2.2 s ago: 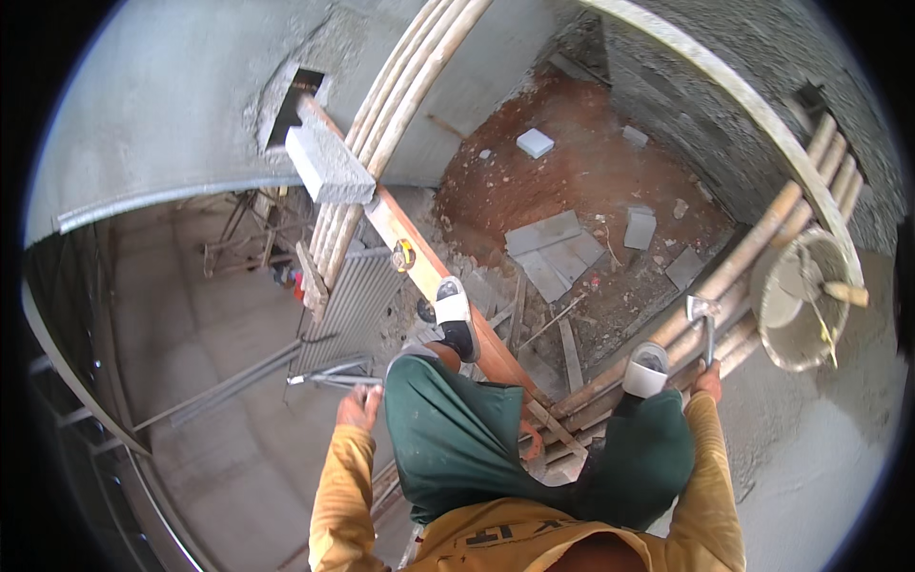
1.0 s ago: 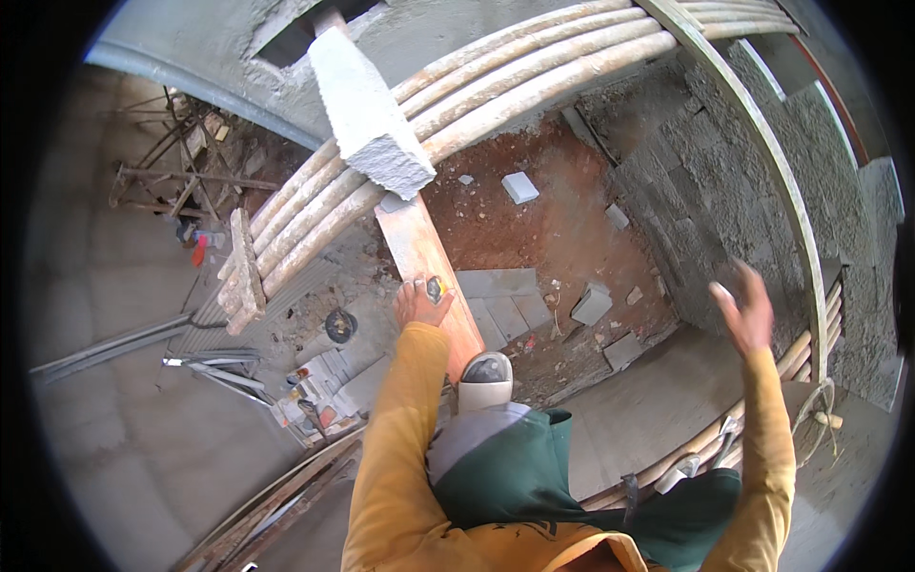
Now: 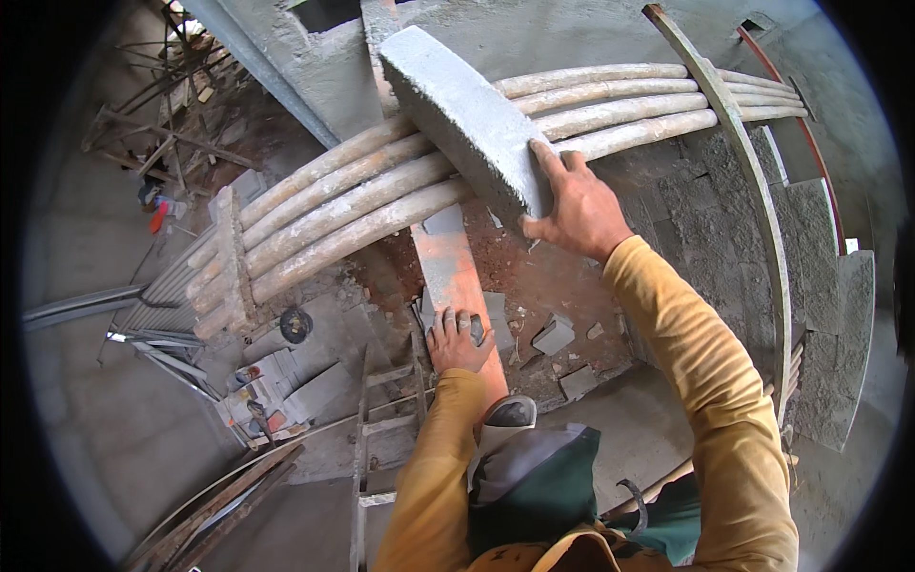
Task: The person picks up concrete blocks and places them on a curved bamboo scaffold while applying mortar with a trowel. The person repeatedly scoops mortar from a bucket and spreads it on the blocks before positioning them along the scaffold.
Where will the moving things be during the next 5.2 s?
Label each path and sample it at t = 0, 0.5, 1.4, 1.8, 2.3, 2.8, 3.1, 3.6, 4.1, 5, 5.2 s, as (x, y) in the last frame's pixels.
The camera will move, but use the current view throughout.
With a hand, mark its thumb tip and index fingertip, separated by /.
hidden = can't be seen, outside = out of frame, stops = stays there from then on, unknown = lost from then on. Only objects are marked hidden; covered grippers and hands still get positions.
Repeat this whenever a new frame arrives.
grey-white concrete block: (466, 126) (446, 105) (751, 435) (739, 490) (722, 489) (722, 486) (717, 488) (735, 471) stops
small grey block fragment: (443, 220) (443, 220) (443, 220) (443, 220) (443, 220) (443, 220) (443, 220) (443, 220) (478, 237) hidden hidden
left hand: (488, 334)/(465, 311) (477, 334)/(462, 316) (457, 309)/(440, 295) (449, 306)/(421, 280) (554, 232)/(562, 187) (589, 363)/(607, 326) (514, 307)/(492, 276) (409, 250)/(381, 229) (465, 244)/(434, 226) (382, 239)/(356, 210) (381, 242)/(356, 215)
right hand: (528, 222)/(540, 138) (493, 198)/(525, 126) (750, 465)/(764, 417) (713, 532)/(743, 505) (692, 530)/(724, 517) (695, 521)/(720, 513) (709, 518)/(721, 513) (755, 509)/(760, 508) (742, 452)/(753, 443) (615, 369)/(624, 358) (594, 364)/(604, 355)

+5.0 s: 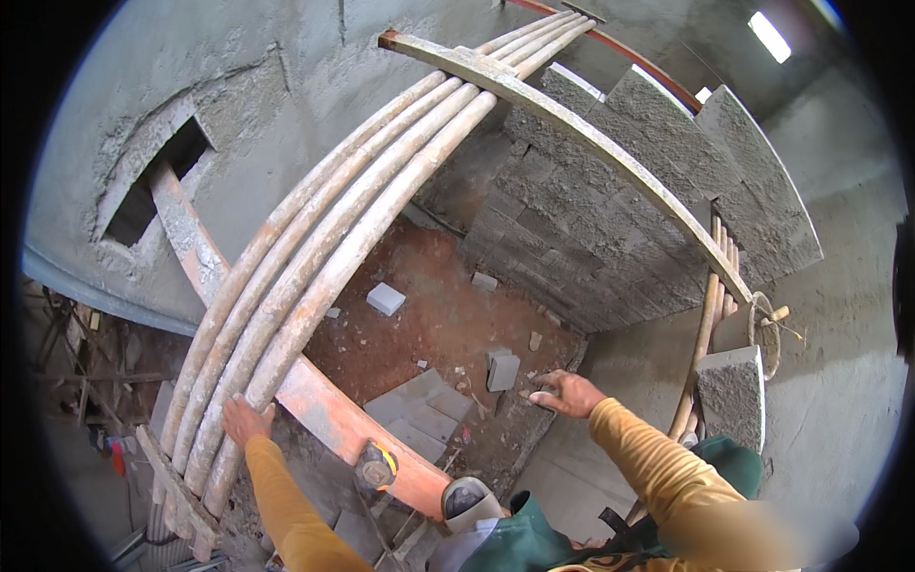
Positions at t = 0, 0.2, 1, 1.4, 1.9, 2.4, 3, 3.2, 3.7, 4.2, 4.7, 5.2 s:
four-pole bamboo scaffold platform: (350, 197) (350, 197) (350, 197) (301, 274) (332, 248) (349, 235) (346, 222) (329, 213) (278, 262) (296, 249) (296, 257) (320, 227)
left hand: (270, 412)/(236, 399) (271, 414)/(239, 403) (261, 445)/(223, 409) (263, 447)/(229, 430) (261, 451)/(240, 443) (260, 483)/(231, 458) (250, 496)/(229, 459) (226, 480)/(199, 442) (234, 497)/(251, 473) (242, 489)/(247, 473) (233, 467)/(259, 473) (228, 467)/(257, 473)
right hand: (532, 400)/(541, 378) (510, 409)/(520, 389) (352, 326)/(331, 292) (335, 322)/(303, 294) (315, 318)/(293, 298) (323, 321)/(299, 303) (331, 318)/(313, 301) (314, 311)/(291, 290) (262, 284)/(231, 246) (269, 293)/(249, 252) (320, 351)/(317, 304) (505, 435)/(513, 409)

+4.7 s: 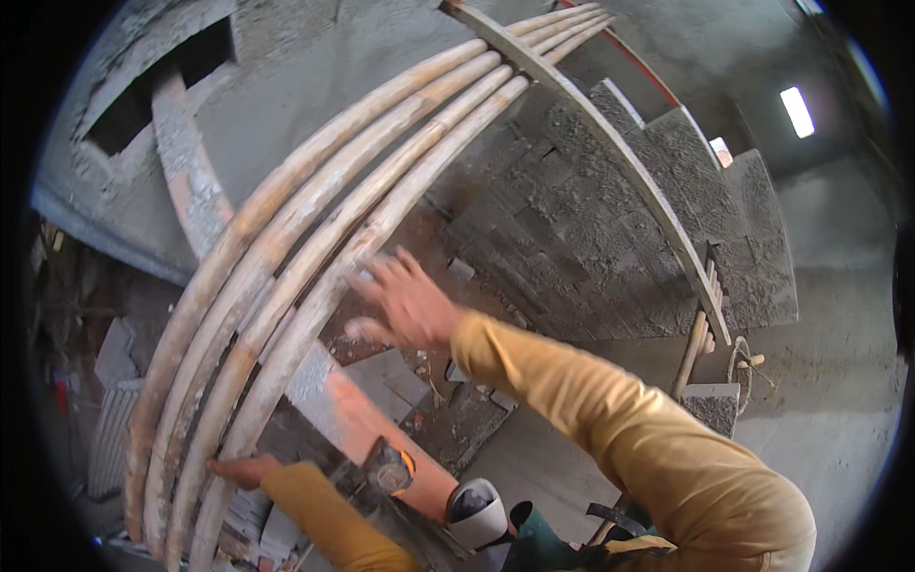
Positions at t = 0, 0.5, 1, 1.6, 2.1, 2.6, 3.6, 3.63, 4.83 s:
four-pole bamboo scaffold platform: (329, 207) (364, 179) (377, 149) (380, 153) (326, 206) (348, 195) (807, 284) stops
left hand: (203, 453)/(228, 457) (198, 453)/(227, 457) (190, 449)/(208, 444) (239, 440)/(188, 442) (240, 467)/(184, 441) (239, 475)/(187, 448) (225, 464)/(178, 439) (226, 464)/(178, 439) (678, 450)/(667, 423)
right hand: (352, 332)/(352, 271) (514, 438)/(519, 411) (605, 423)/(606, 401) (662, 429)/(666, 410) (435, 275)/(422, 226) (341, 269)/(343, 262) (452, 370)/(441, 325) (490, 382)/(481, 340) (766, 471)/(762, 449)

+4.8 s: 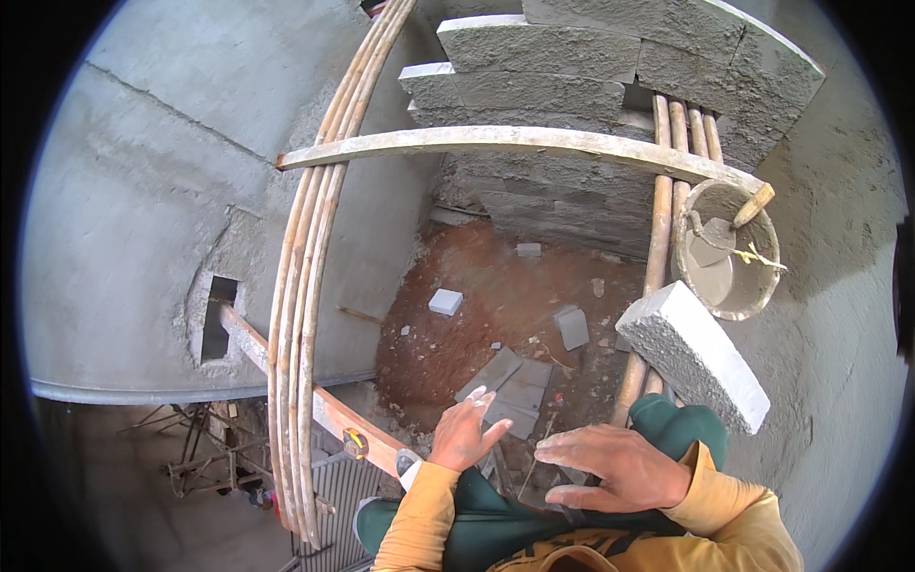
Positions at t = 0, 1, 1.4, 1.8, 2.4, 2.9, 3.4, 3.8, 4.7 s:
left hand: (506, 424)/(487, 392) (553, 414)/(534, 388) (555, 419)/(536, 393) (548, 424)/(533, 397) (547, 425)/(532, 398) (570, 437)/(554, 403) (569, 457)/(552, 416) (543, 466)/(527, 429) outside
right hand: (556, 499)/(543, 453) (605, 513)/(587, 472) (612, 515)/(596, 476) (594, 528)/(577, 485) (585, 535)/(571, 491) (607, 519)/(589, 477) (596, 511)/(583, 472) (579, 502)/(569, 460) unknown

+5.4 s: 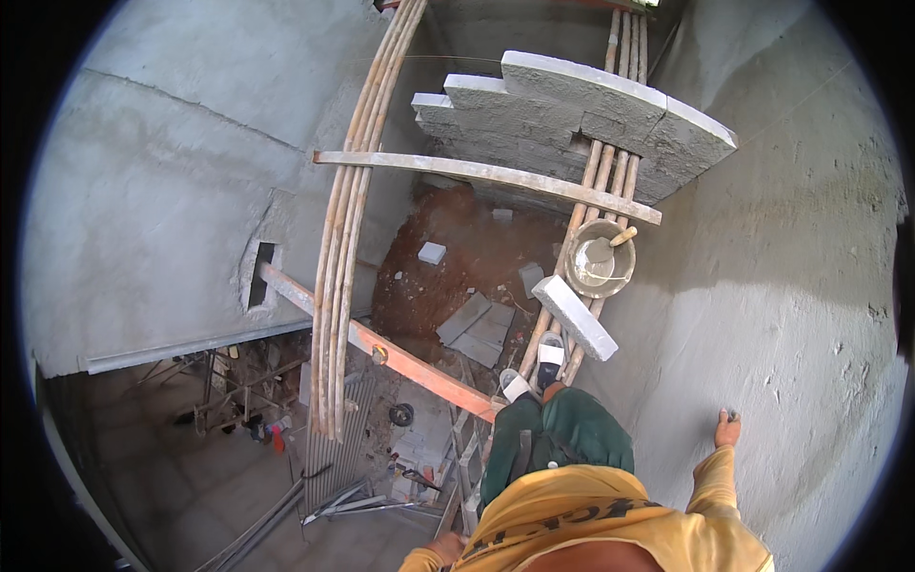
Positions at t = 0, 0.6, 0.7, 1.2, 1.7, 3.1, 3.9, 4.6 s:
left hand: (473, 547)/(473, 547) (486, 538)/(487, 538) (487, 538)/(488, 538) (485, 548)/(486, 548) (489, 562)/(490, 562) (455, 547)/(453, 552) (569, 343)/(576, 322) (582, 330)/(587, 325)
right hand: (723, 411)/(734, 412) (735, 402)/(744, 405) (736, 398)/(745, 402) (742, 394)/(750, 397) (745, 386)/(754, 389) (643, 362)/(656, 360) (578, 342)/(595, 319) (609, 282)/(611, 281)

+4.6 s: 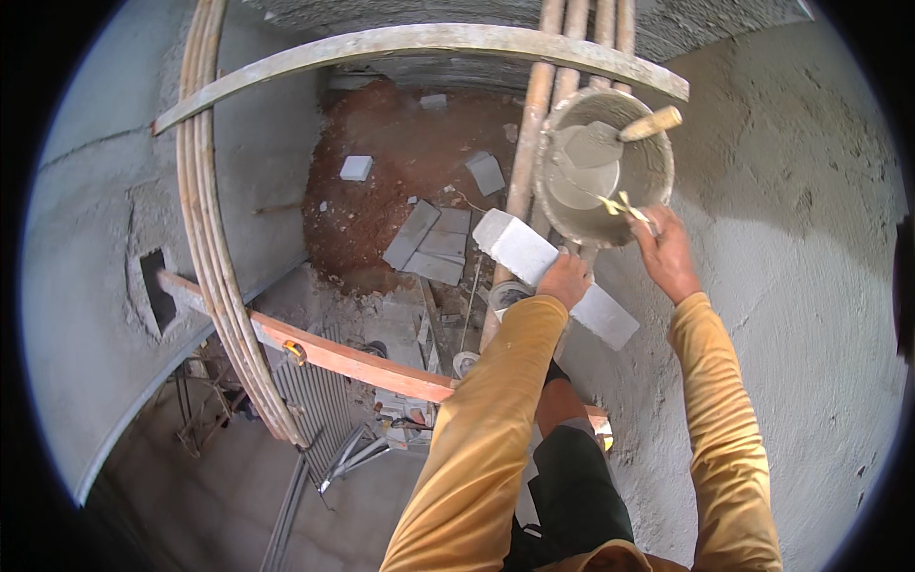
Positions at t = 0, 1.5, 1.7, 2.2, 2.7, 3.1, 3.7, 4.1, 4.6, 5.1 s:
grey-white concrete block: (555, 279) (437, 557) (443, 562) (441, 549) (427, 532) (398, 521) (356, 507) (320, 502) (288, 476) (199, 420)
mortar bucket with trowel: (603, 167) (683, 325) (682, 320) (680, 272) (656, 269) (600, 296) (405, 291) (301, 302) (268, 276) (155, 234)
left hand: (573, 289)/(580, 276) outside outside (483, 567)/(467, 567) (468, 552)/(457, 554) (436, 546)/(429, 546) (388, 533)/(384, 537) (350, 531)/(347, 532) (307, 506)/(306, 512) (212, 458)/(209, 457)
right hand: (633, 223)/(633, 217) (752, 334)/(756, 340) (744, 325)/(754, 332) (725, 280)/(739, 264) (717, 271)/(727, 273) (667, 295)/(687, 310) (338, 318)/(436, 306) (204, 356)/(271, 341) (186, 257)/(219, 240) (114, 238)/(129, 251)

